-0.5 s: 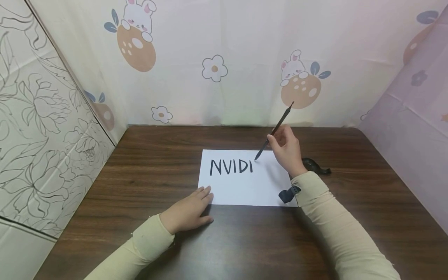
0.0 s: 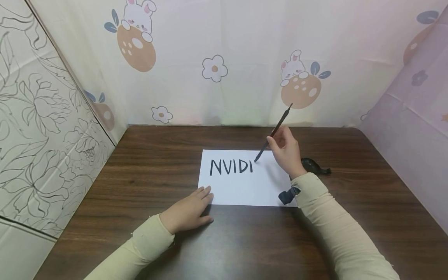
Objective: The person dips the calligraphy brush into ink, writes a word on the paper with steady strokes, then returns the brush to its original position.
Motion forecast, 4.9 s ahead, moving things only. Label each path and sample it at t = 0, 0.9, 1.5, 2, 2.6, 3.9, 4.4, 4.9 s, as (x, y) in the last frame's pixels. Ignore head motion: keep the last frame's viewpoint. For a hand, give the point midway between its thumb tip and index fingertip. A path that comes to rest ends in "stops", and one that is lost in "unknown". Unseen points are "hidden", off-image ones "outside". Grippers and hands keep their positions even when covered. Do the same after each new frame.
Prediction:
black calligraphy brush: (273, 133) (273, 136) (278, 134) (279, 132) (280, 135) (285, 132) (281, 131) (278, 133)
right hand: (277, 137) (277, 139) (282, 137) (283, 135) (283, 138) (289, 136) (284, 134) (282, 136)

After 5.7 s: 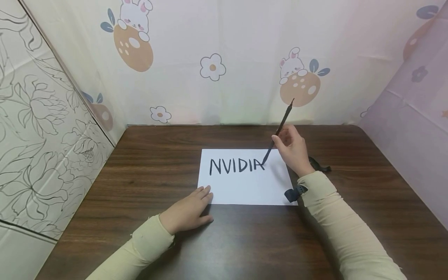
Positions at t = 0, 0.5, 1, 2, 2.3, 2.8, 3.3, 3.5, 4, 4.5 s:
black calligraphy brush: (279, 132) (290, 124) (316, 108) (334, 119) (330, 129) (325, 137) (323, 146) (322, 148) (321, 152) (322, 155)
right hand: (283, 134) (294, 126) (319, 112) (345, 109) (340, 118) (334, 128) (331, 136) (331, 139) (330, 143) (333, 145)

